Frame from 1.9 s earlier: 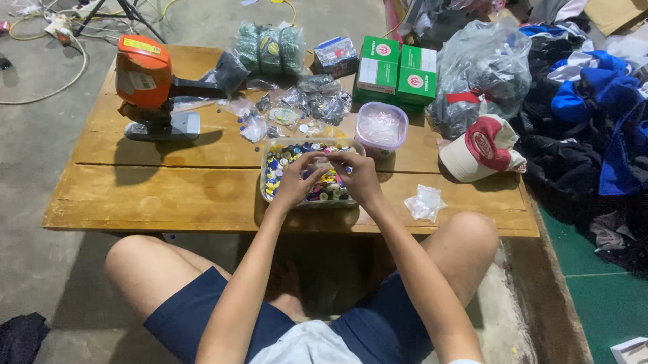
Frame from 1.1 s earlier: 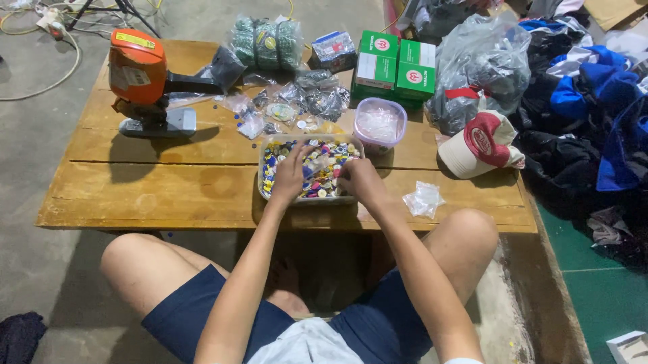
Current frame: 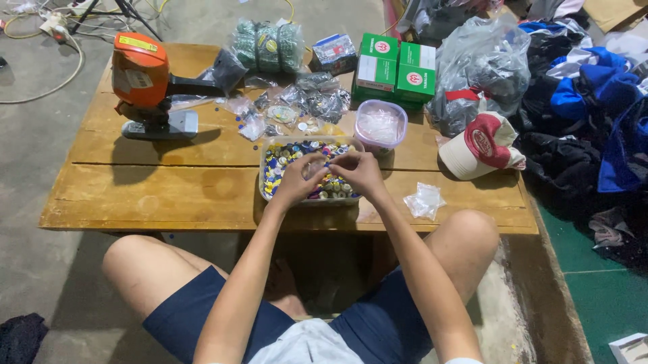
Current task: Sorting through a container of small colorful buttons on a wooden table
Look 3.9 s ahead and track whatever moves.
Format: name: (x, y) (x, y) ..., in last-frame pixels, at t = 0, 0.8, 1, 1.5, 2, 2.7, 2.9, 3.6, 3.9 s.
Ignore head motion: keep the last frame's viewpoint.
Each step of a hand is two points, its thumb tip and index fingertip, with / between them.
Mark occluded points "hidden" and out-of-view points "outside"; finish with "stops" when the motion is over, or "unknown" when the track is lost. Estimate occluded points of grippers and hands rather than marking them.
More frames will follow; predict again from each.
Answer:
small clear plastic bag: (315, 168) (311, 165) (314, 169) (313, 170) (309, 170) (304, 160) (310, 167) stops
left hand: (328, 173)/(327, 160) (323, 165)/(321, 160) (327, 177)/(325, 163) (327, 180)/(325, 157) (322, 183)/(320, 147) (317, 163)/(314, 157) (325, 174)/(317, 157) stops
right hand: (325, 171)/(328, 162) (332, 159)/(333, 152) (330, 158)/(330, 149) (326, 160)/(325, 149) (314, 179)/(316, 174) (339, 183)/(336, 175) (328, 176)/(328, 170) (327, 164)/(327, 159) (323, 171)/(324, 161)

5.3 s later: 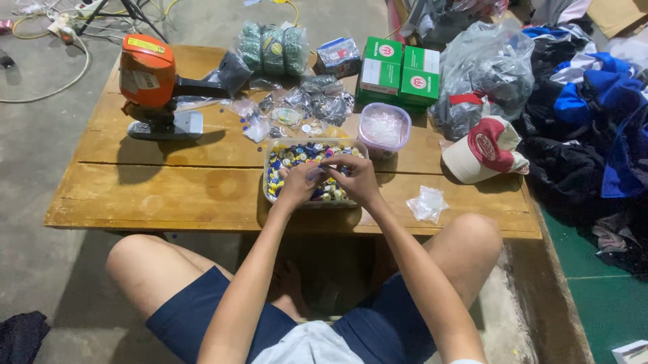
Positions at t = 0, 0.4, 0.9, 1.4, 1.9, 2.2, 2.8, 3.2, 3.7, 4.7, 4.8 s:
small clear plastic bag: (315, 174) (315, 174) (315, 173) (315, 171) (318, 174) (311, 161) (312, 162) (314, 165) stops
left hand: (329, 175)/(328, 168) (327, 178)/(322, 171) (329, 180)/(323, 172) (329, 182)/(323, 169) (336, 184)/(333, 168) (326, 168)/(319, 155) (325, 168)/(317, 161) (326, 169)/(322, 158) (331, 173)/(330, 164) (324, 173)/(324, 167) (325, 173)/(324, 169)
right hand: (323, 170)/(319, 161) (324, 174)/(322, 170) (322, 174)/(319, 171) (329, 164)/(330, 150) (320, 175)/(325, 172) (337, 163)/(343, 164) (337, 171)/(329, 166) (334, 165)/(332, 158) (330, 167)/(330, 159) (342, 187)/(339, 185) (344, 194)/(338, 194)

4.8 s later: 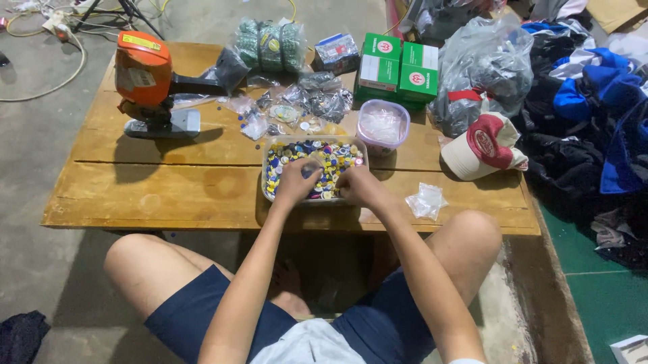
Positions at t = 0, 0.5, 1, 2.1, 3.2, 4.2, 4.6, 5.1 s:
small clear plastic bag: (311, 167) (313, 163) (313, 164) (317, 166) (317, 166) (300, 157) (310, 161) (312, 162)
left hand: (323, 172)/(322, 167) (322, 170)/(320, 166) (323, 169)/(321, 163) (328, 164)/(329, 155) (332, 169)/(332, 154) (308, 164)/(297, 157) (322, 161)/(319, 161) (322, 164)/(321, 152)
right hand: (342, 192)/(336, 193) (339, 163)/(336, 158) (333, 164)/(332, 160) (334, 157)/(332, 150) (340, 162)/(331, 155) (344, 167)/(348, 161) (337, 173)/(329, 178) (332, 166)/(329, 158)

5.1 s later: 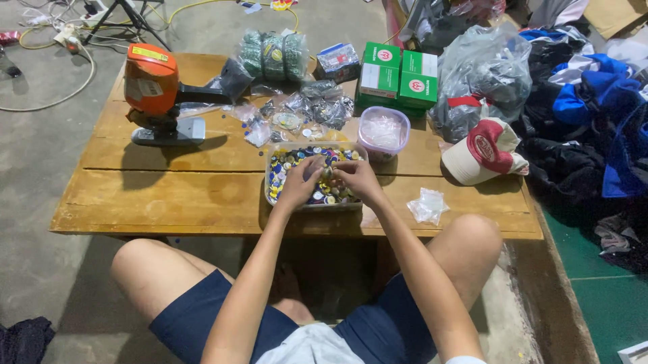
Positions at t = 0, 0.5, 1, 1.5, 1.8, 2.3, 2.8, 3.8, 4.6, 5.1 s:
left hand: (323, 169)/(322, 158) (326, 173)/(324, 162) (306, 168)/(309, 164) (313, 165)/(321, 160) (317, 170)/(324, 165) (315, 166)/(323, 160) (325, 178)/(317, 167) (315, 173)/(317, 168) (325, 181)/(324, 171) (327, 182)/(324, 170)
right hand: (332, 172)/(330, 164) (328, 173)/(329, 167) (338, 181)/(331, 154) (337, 171)/(326, 164) (340, 170)/(333, 160) (330, 175)/(328, 173) (338, 169)/(337, 162) (334, 176)/(329, 173) stops

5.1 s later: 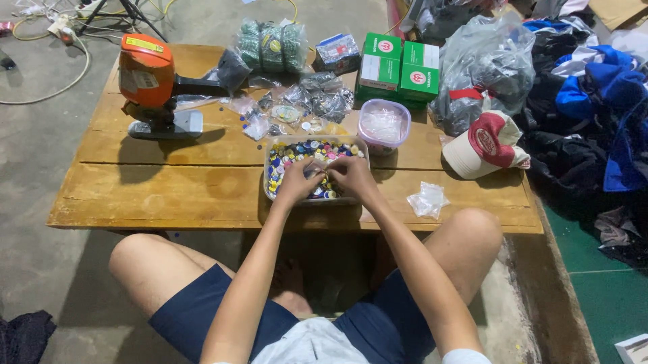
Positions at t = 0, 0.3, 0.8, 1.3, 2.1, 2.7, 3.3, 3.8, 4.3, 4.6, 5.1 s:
small clear plastic bag: (315, 168) (312, 167) (312, 166) (316, 168) (320, 171) (321, 173) (319, 172) (300, 155) (291, 159) (297, 158) (299, 157)
left hand: (326, 177)/(324, 165) (324, 171)/(325, 162) (324, 166)/(325, 165) (334, 167)/(332, 159) (329, 178)/(329, 168) (329, 180)/(326, 178) (333, 170)/(331, 168) (318, 151)/(313, 158) (292, 153)/(300, 159) (300, 152)/(307, 148) (303, 153)/(307, 148)
right hand: (328, 174)/(325, 169) (330, 163)/(328, 156) (324, 167)/(322, 157) (329, 158)/(331, 152) (330, 171)/(328, 165) (325, 168)/(322, 163) (324, 166)/(318, 162) (330, 158)/(334, 154) (330, 176)/(331, 172) (333, 167)/(329, 162) (327, 181)/(325, 177)

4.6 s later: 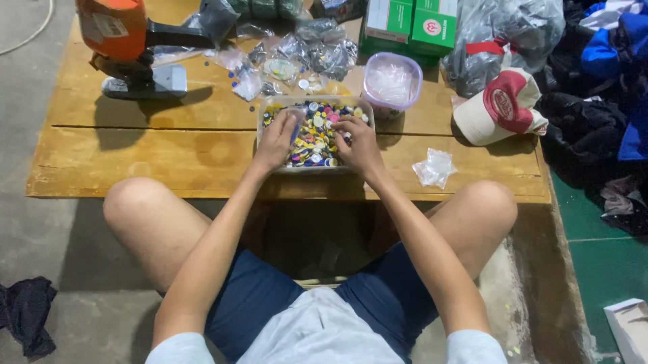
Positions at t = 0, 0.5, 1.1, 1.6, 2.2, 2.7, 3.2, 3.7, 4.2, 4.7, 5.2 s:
small clear plastic bag: (294, 123) (296, 123) (306, 139) (304, 136) (306, 139) (310, 142) (308, 134) (302, 146) (301, 140) (304, 142) (306, 142)
left hand: (297, 117)/(305, 112) (300, 118)/(305, 112) (321, 152)/(317, 120) (322, 145)/(317, 119) (321, 141)/(311, 131) (320, 157)/(319, 128) (320, 138)/(321, 123) (316, 167)/(309, 141) (310, 149)/(308, 135) (314, 158)/(312, 137) (314, 152)/(313, 136)
right hand: (334, 134)/(329, 128) (327, 150)/(326, 145) (333, 134)/(329, 122) (333, 130)/(332, 120) (347, 152)/(349, 147) (330, 141)/(334, 135) (323, 130)/(319, 120) (331, 161)/(329, 155) (326, 145)/(328, 138) (321, 159)/(317, 157) (327, 147)/(325, 142)

